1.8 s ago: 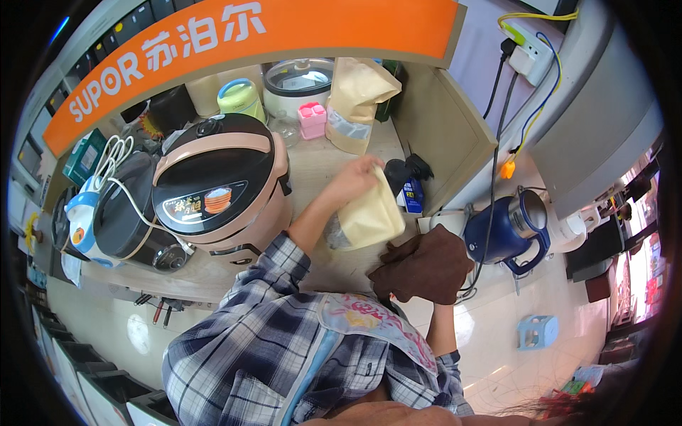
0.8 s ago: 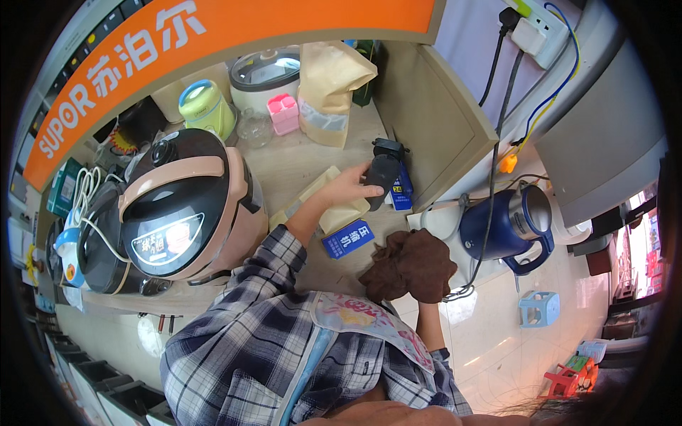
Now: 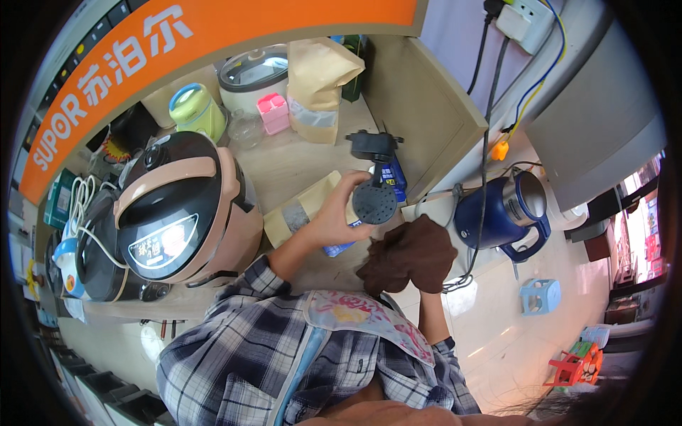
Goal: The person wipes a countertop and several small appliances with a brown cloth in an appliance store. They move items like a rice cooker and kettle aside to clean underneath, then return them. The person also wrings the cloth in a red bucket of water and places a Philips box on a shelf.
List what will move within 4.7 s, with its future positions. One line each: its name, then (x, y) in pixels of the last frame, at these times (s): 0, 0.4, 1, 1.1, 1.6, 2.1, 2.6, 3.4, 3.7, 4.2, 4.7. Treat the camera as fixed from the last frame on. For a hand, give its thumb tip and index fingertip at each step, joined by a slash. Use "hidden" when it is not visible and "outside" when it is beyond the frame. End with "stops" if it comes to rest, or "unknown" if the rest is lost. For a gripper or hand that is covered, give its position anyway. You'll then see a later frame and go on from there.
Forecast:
brown cloth: (410, 256) (390, 136) (355, 135) (360, 136) (360, 161) (387, 122) (419, 237) (397, 250) stops
black phone holder with cylindrical base: (374, 194) (316, 233) (316, 234) (315, 234) (317, 232) (304, 214) (365, 130) (369, 107) (376, 107) (371, 111) (370, 119)
left hand: (372, 226)/(368, 176) (326, 264)/(310, 223) (326, 271)/(310, 231) (326, 270)/(310, 229) (325, 267)/(313, 227) (322, 249)/(303, 206) (371, 161)/(355, 124) (370, 121)/(364, 104) (380, 127)/(362, 106) (369, 128)/(359, 111) (367, 135)/(362, 115)
right hand: (399, 244)/(405, 238) (365, 142)/(369, 122) (343, 138)/(346, 123) (345, 140)/(350, 127) (350, 163)/(351, 160) (358, 96)/(370, 103) (400, 210)/(406, 214) (381, 240)/(380, 237) (378, 241)/(381, 236) (387, 240)/(386, 236) (385, 244)/(384, 236)

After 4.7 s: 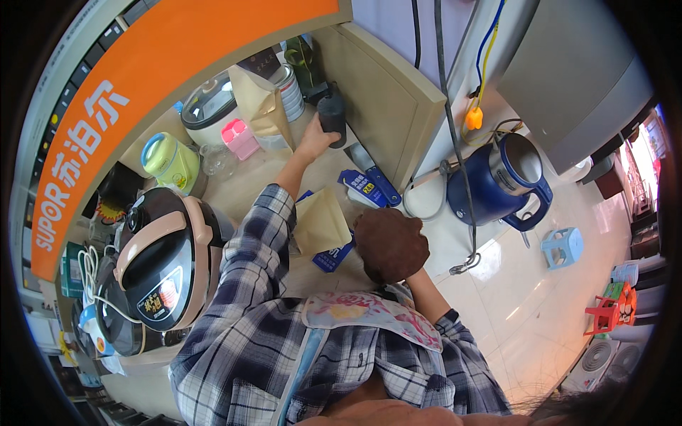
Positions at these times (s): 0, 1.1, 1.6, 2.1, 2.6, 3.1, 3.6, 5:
small kraft paper pouch: (319, 223) (319, 223) (319, 223) (319, 223) (319, 223) (316, 240) (323, 238) (365, 124)
large kraft paper pouch: (261, 109) (262, 110) (261, 104) (313, 106) (314, 97) (309, 104) stops
left hand: (339, 133)/(329, 114) (301, 143)/(262, 140) (293, 129)/(255, 136) (339, 150)/(304, 141) (349, 151)/(302, 137) (328, 262)/(318, 207) (332, 248)/(312, 206) (376, 179)/(362, 151)
right hand: (378, 243)/(374, 235) (369, 236)/(366, 227) (370, 237)/(371, 232) (370, 232)/(373, 229) (372, 234)/(374, 226) (369, 228)/(375, 228) (369, 240)/(370, 229) (378, 242)/(382, 216)

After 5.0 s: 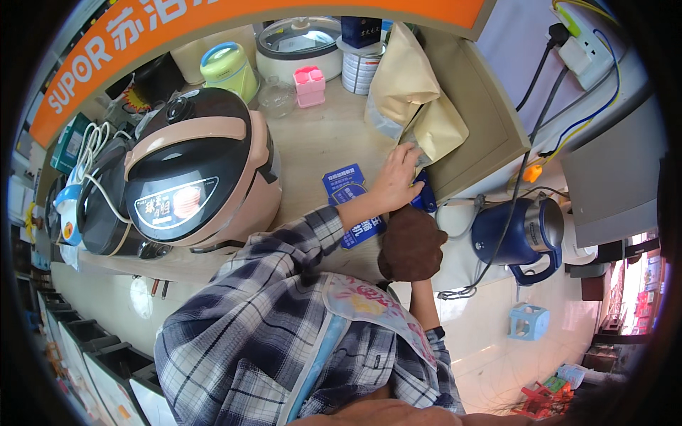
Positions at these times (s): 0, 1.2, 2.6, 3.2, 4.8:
brown cloth: (411, 245) (349, 155) (368, 183) stops
bunch of blue label cards: (352, 204) (342, 250) (341, 261) (337, 250) (360, 227)
left hand: (420, 183)/(420, 152) (328, 282)/(339, 255) (324, 254)/(336, 224) (314, 242)/(322, 229) (344, 238)/(354, 222)
right hand: (390, 240)/(403, 218) (324, 157)/(325, 150) (372, 245)/(369, 231) (359, 271)/(367, 241) (379, 248)/(380, 235)

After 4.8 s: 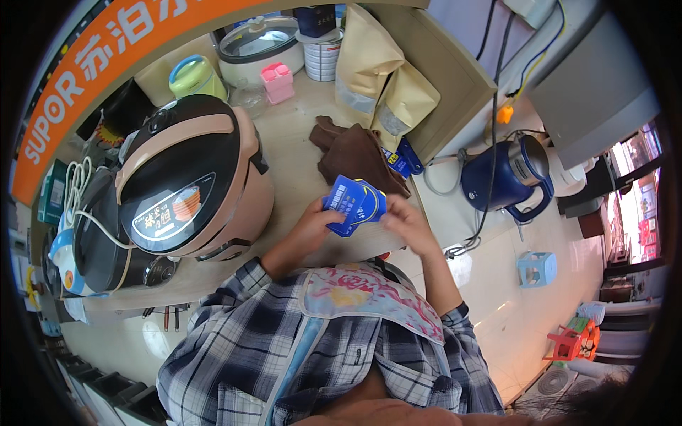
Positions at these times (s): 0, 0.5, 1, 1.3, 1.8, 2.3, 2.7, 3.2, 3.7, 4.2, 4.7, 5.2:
brown cloth: (354, 155) (345, 151) (352, 168) (319, 119) (315, 125) (293, 125) (284, 139) (305, 180) (310, 227) (332, 256) (383, 258) (388, 224)
bunch of blue label cards: (355, 204) (321, 194) (308, 215) (310, 223) (313, 230) (314, 229) (312, 233) (302, 238) (288, 270) (294, 286) (347, 197) (341, 152)
left hand: (342, 216)/(349, 200) (310, 213)/(308, 192) (303, 231)/(299, 212) (305, 240)/(300, 224) (307, 247)/(304, 230) (310, 245)/(304, 228) (308, 247)/(303, 233) (299, 255)/(290, 237) (291, 287)/(275, 272) (301, 305)/(282, 289) (340, 212)/(336, 196) (339, 154)/(340, 152)
right hand: (379, 218)/(376, 206) (344, 196)/(348, 169) (376, 176)/(373, 160) (313, 135)/(327, 101) (305, 135)/(302, 118) (290, 128)/(289, 110) (285, 154)/(273, 136) (305, 199)/(291, 190) (302, 254)/(289, 247) (311, 277)/(305, 263) (380, 245)/(382, 225) (380, 190)/(369, 189)

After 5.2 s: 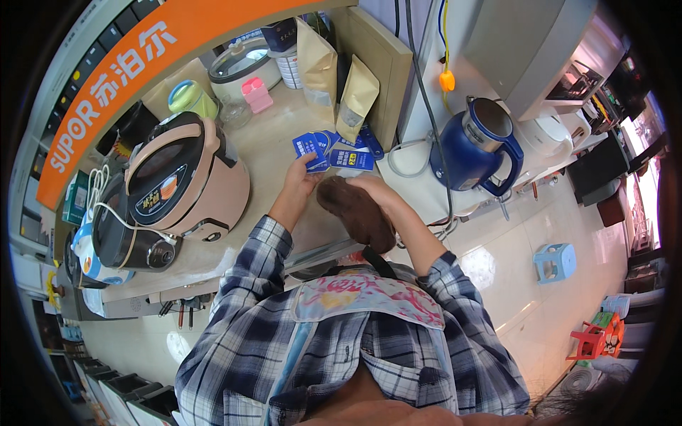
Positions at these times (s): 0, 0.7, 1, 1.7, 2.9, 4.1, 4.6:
brown cloth: (357, 211) (345, 212) (348, 211) (345, 211) (343, 205) stops
small kraft paper pouch: (357, 99) (357, 99) (357, 99) (357, 99) (357, 99) (369, 83) (385, 87)
bunch of blue label cards: (315, 149) (338, 156) (341, 152) (305, 143) (322, 138) (330, 145) (356, 135)
left hand: (313, 151)/(316, 150) (332, 161)/(335, 162) (338, 151)/(339, 150) (296, 144)/(296, 141) (321, 133)/(319, 138) (333, 148)/(327, 145) (359, 132)/(352, 130)
right hand: (346, 179)/(341, 180) (333, 193)/(335, 188) (335, 189)/(335, 186) (335, 190)/(335, 190) (328, 183)/(332, 179) (375, 118)/(380, 123) (390, 125)/(386, 126)

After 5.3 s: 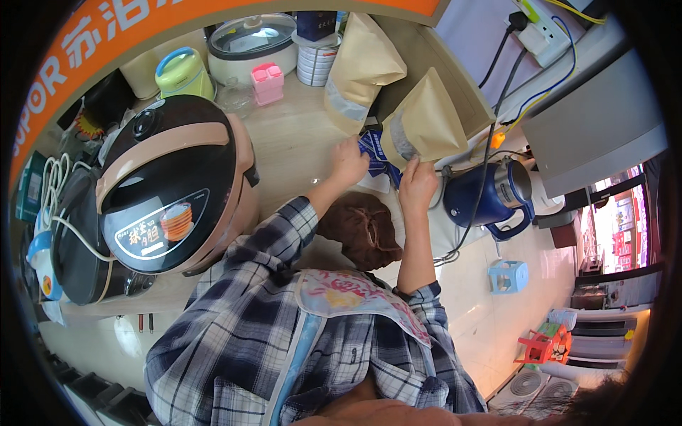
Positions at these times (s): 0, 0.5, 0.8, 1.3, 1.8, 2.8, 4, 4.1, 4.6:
brown cloth: (360, 228) (360, 228) (360, 228) (344, 225) (336, 200) (303, 210) (278, 181) (277, 182) (288, 165)
small kraft paper pouch: (422, 122) (405, 118) (402, 113) (388, 117) stops
left hand: (363, 153)/(355, 135) (366, 160)/(363, 150) (362, 162)/(359, 154) (341, 151)/(333, 140) (299, 245)/(298, 227) (267, 272)/(265, 258) stops
right hand: (414, 158)/(415, 157) (399, 144)/(401, 150) (395, 141)/(399, 144) (355, 241)/(366, 203) (335, 186)/(344, 164) (290, 220)/(283, 200) (240, 144)/(233, 126) (238, 148)/(234, 130) (279, 154)/(285, 131)

